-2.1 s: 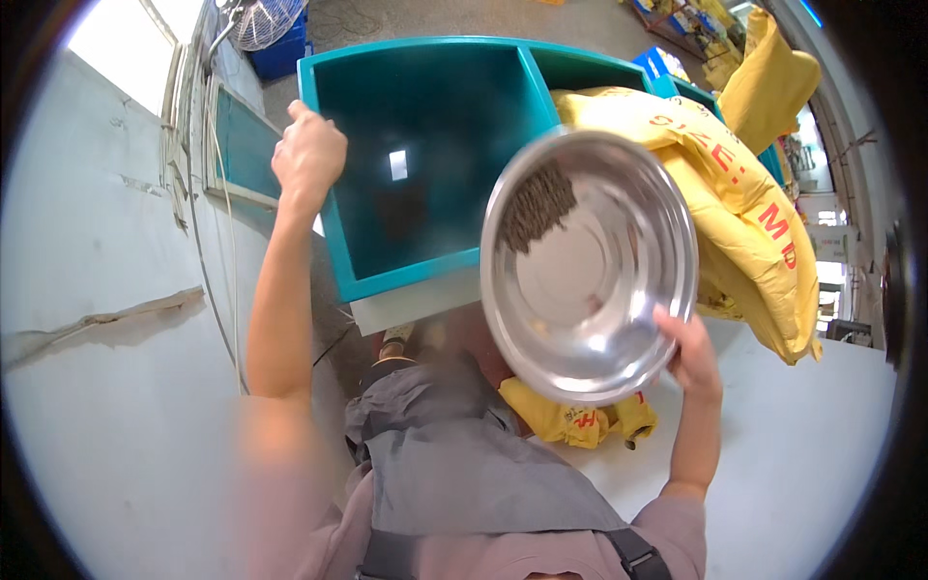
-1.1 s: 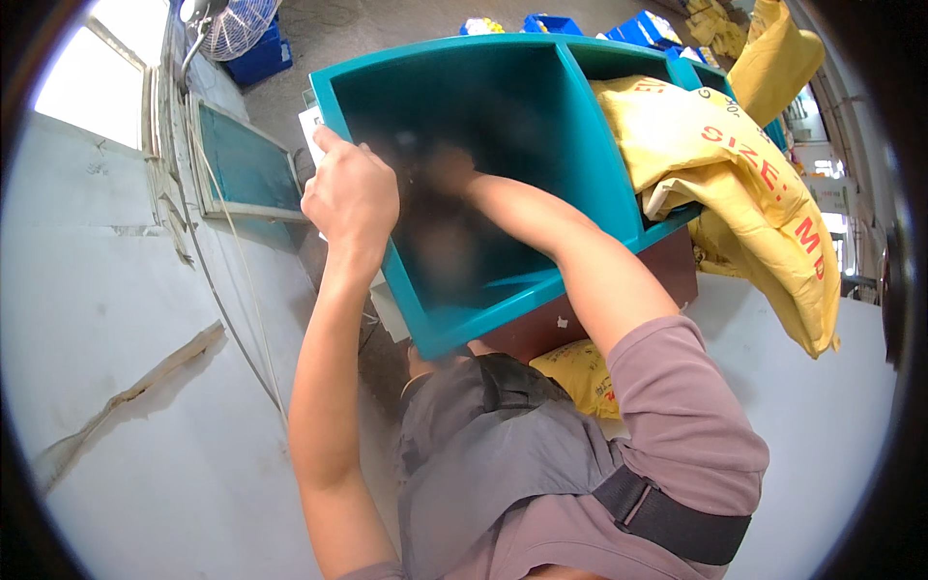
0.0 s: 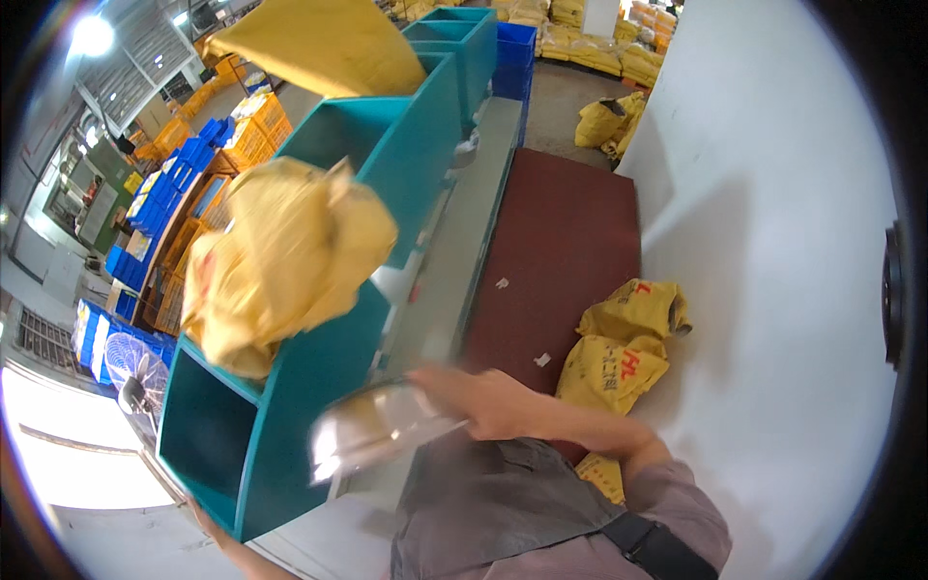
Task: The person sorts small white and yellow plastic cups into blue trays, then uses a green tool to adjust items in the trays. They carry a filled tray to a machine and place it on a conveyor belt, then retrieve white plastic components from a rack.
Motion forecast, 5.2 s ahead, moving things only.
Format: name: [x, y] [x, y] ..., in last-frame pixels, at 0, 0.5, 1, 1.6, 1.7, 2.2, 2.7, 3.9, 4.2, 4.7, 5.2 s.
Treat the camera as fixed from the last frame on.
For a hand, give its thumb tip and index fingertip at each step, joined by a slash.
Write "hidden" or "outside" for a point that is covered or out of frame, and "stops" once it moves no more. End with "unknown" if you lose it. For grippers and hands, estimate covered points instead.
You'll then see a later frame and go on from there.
stainless steel bowl: [380, 428] [594, 331] [608, 245] [614, 178] [608, 158] [601, 129] [613, 136] [575, 118] [541, 95] [447, 66] [429, 62]
left hand: [197, 466]/[178, 474] [416, 403]/[410, 404] [464, 84]/[453, 74] [442, 84]/[426, 97] [438, 89]/[423, 104] [430, 119]/[423, 132] [539, 107]/[537, 114] [527, 112]/[525, 117] [508, 103]/[506, 106] [462, 66]/[460, 65] [439, 55]/[441, 56]
right hand: [445, 413]/[420, 366] [625, 312]/[624, 302] [647, 269]/[650, 266] [623, 156]/[625, 158] [618, 141]/[619, 140] [607, 110]/[607, 109] [625, 117]/[626, 119] [580, 111]/[583, 114] [544, 91]/[545, 94] [457, 62]/[455, 65] [436, 83]/[435, 85]

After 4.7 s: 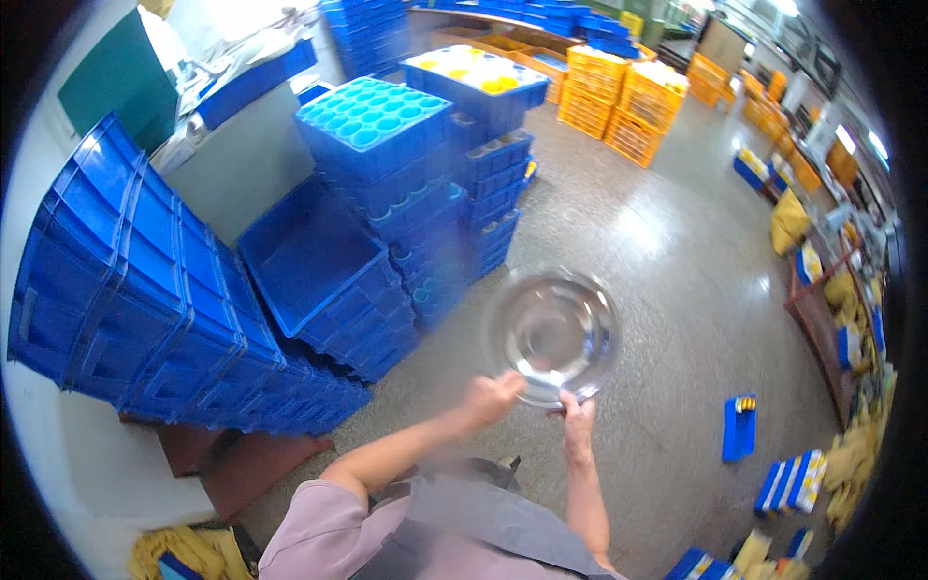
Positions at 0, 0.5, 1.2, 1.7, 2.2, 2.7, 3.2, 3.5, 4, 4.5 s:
stainless steel bowl: [551, 336] [211, 74] [220, 61] [217, 63] [217, 63] [217, 63] [217, 63] [217, 63] hidden hidden
pair of white cups: hidden hidden hidden hidden hidden hidden hidden hidden [390, 113] [391, 134]
left hand: [512, 393]/[520, 386] [237, 92]/[231, 98] [257, 43]/[242, 32] [579, 110]/[574, 116] [579, 90]/[575, 93] [546, 108]/[542, 112] [543, 149]/[548, 153] [483, 115]/[485, 118] [415, 109]/[414, 114] [391, 140]/[394, 142]
right hand: [565, 394]/[563, 385] [566, 333]/[564, 333] [587, 300]/[589, 303] [591, 238]/[590, 241] [629, 183]/[628, 184] [601, 134]/[600, 135] [543, 89]/[542, 90] [514, 93]/[515, 96] [394, 80]/[390, 82] [387, 122]/[378, 128]

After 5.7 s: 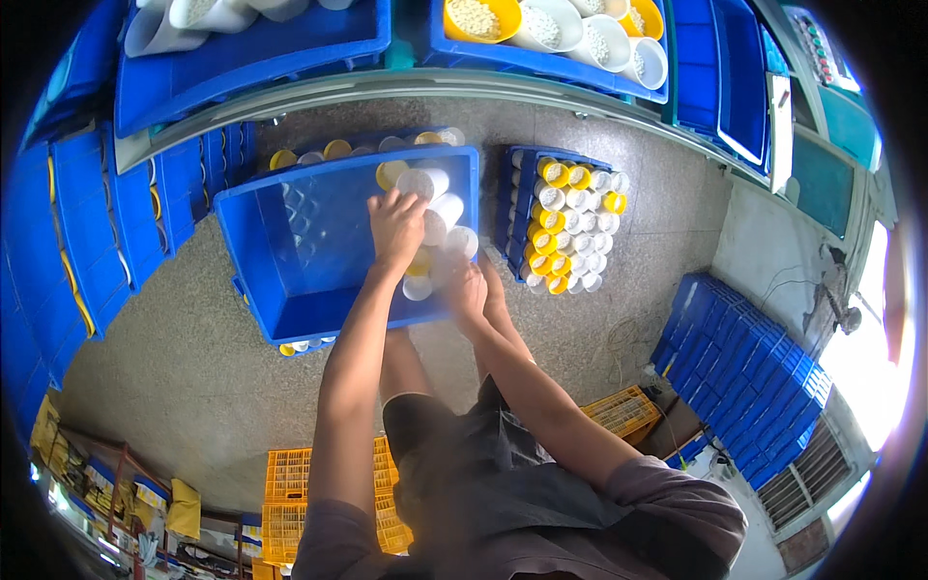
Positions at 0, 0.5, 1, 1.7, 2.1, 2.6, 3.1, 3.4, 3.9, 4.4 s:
pair of white cups: [429, 196] [437, 193] [447, 190] stops
pair of cups, one yellow and one white: [513, 20] [513, 20] [513, 20] [497, 23] [456, 137] [356, 217] [408, 190] stops
pair of white cups: [624, 52] [624, 52] [624, 52] [603, 54] [645, 122] [425, 262] [423, 252] stops
single white cup: hidden hidden hidden hidden hidden hidden hidden hidden [278, 331] [310, 280]
left hand: [417, 214]/[423, 209] [411, 193]/[394, 183] [392, 178]/[387, 177] [510, 23]/[489, 29] [438, 175]/[414, 187] [353, 226]/[353, 228] [406, 196]/[406, 188] [386, 228]/[389, 230] [356, 345]/[354, 330] [402, 411]/[383, 406]
right hand: [446, 265]/[455, 257] [442, 277]/[456, 255] [444, 282]/[461, 248] [584, 99]/[593, 65] [655, 182]/[658, 154] [416, 275]/[420, 271] [427, 265]/[429, 264] [429, 264]/[434, 256] [364, 334]/[356, 326] [306, 303]/[305, 288]

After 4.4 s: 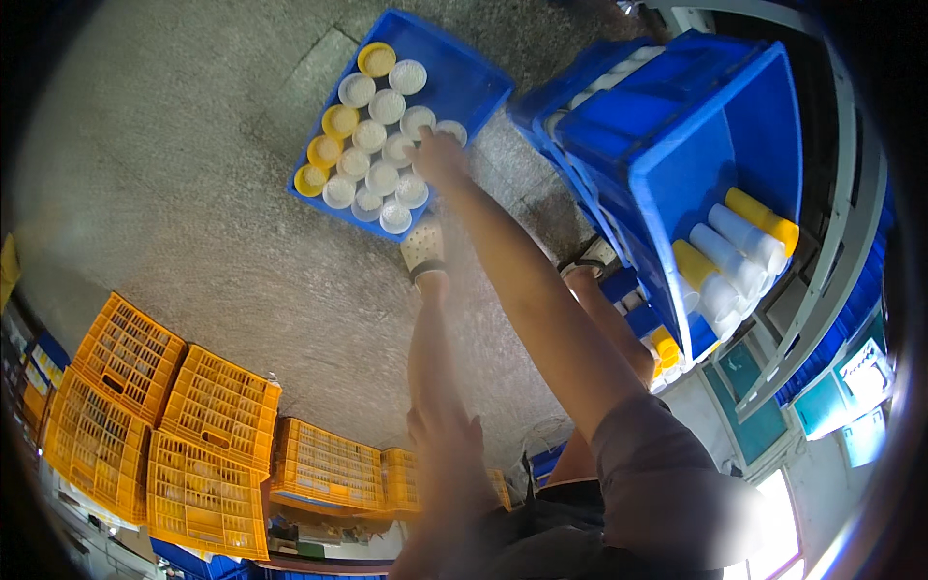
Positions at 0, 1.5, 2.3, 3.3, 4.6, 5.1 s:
single white cup: [450, 136] [674, 318] hidden hidden hidden hidden
large bunch of white and yellow cups: [885, 253] [885, 253] [885, 253] hidden hidden [795, 272]
left hand: [467, 420]/[437, 396] [700, 280]/[666, 262] [738, 289]/[726, 256] [871, 262]/[878, 240] unknown
right hand: [407, 152]/[423, 134] [654, 338]/[650, 325] [692, 364]/[688, 347] [857, 240]/[870, 242] unknown

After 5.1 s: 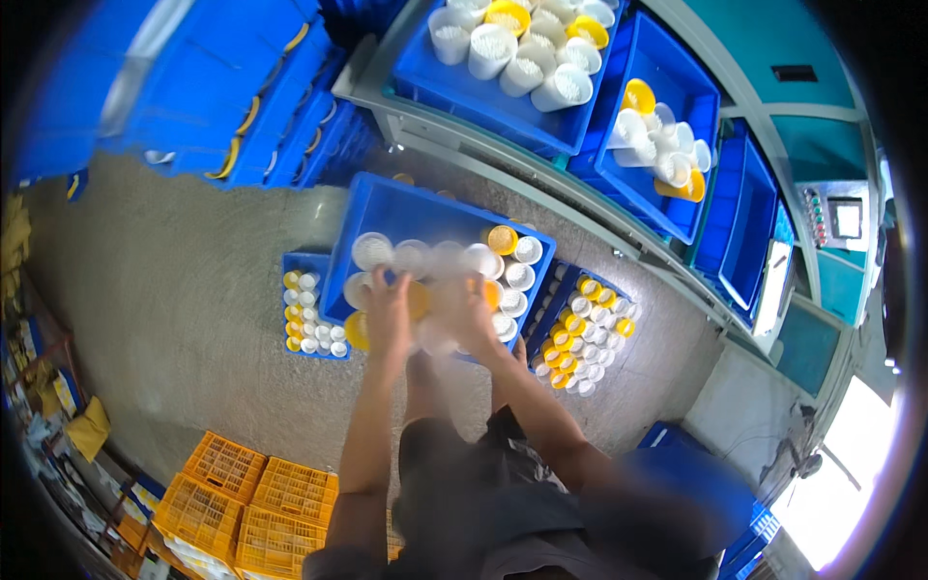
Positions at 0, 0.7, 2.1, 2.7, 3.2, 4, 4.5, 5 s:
large bunch of white and yellow cups: [423, 290] [426, 244] [436, 242] stops
bunch of one yellow and three white cups: [635, 123] [635, 123] [611, 121] [558, 179] [362, 302] [385, 302] [391, 301] [398, 300]
bunch of white cups: [679, 154] [679, 154] [666, 159] [696, 176] [453, 314] [437, 317] [441, 318] [445, 318]
bunch of mostly white cups: hidden hidden outside outside outside outside outside [535, 8]
left hand: [403, 300]/[410, 273] [398, 247]/[416, 217] [629, 131]/[628, 130] [576, 223]/[616, 200] [367, 316]/[370, 305] [389, 308]/[392, 293] [513, 88]/[529, 71] [536, 43]/[541, 41]
right hand: [443, 311]/[440, 279] [440, 268]/[451, 234] [665, 164]/[667, 151] [709, 192]/[710, 175] [465, 334]/[465, 317] [433, 318]/[431, 316] [584, 94]/[584, 83] [534, 6]/outside

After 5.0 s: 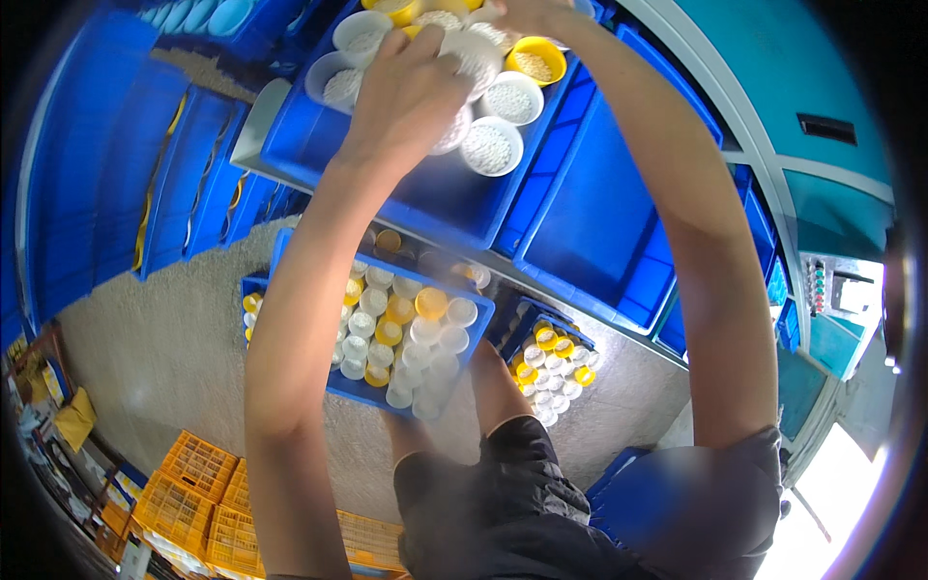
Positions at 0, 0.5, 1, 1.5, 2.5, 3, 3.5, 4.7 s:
small bunch of white cups: [457, 87] [223, 379] [275, 428] [260, 398] [294, 327] hidden hidden hidden
bunch of mostly white cups: [486, 22] [486, 130] [288, 337] [308, 264] [304, 270] [304, 270] [304, 270] hidden
pair of white cups: [502, 123] [502, 123] [502, 123] [502, 123] [502, 123] [502, 123] [498, 126] [284, 333]
small bunch of yellow and white cups: [539, 55] [539, 55] [539, 55] [539, 55] [539, 55] [539, 55] [531, 46] [307, 278]
left hand: [443, 89]/[455, 83] [226, 402]/[225, 388] [275, 446]/[272, 435] [257, 414]/[257, 403] [293, 338]/[293, 337] [418, 225]/[430, 205] [486, 129]/[491, 122] [281, 351]/[281, 346]
right hand: [481, 20]/[501, 3] [529, 148]/[525, 109] [298, 342]/[299, 333] [312, 271]/[316, 268] [328, 346]/[329, 341] [489, 225]/[491, 208] [525, 52]/[529, 33] [306, 287]/[305, 282]

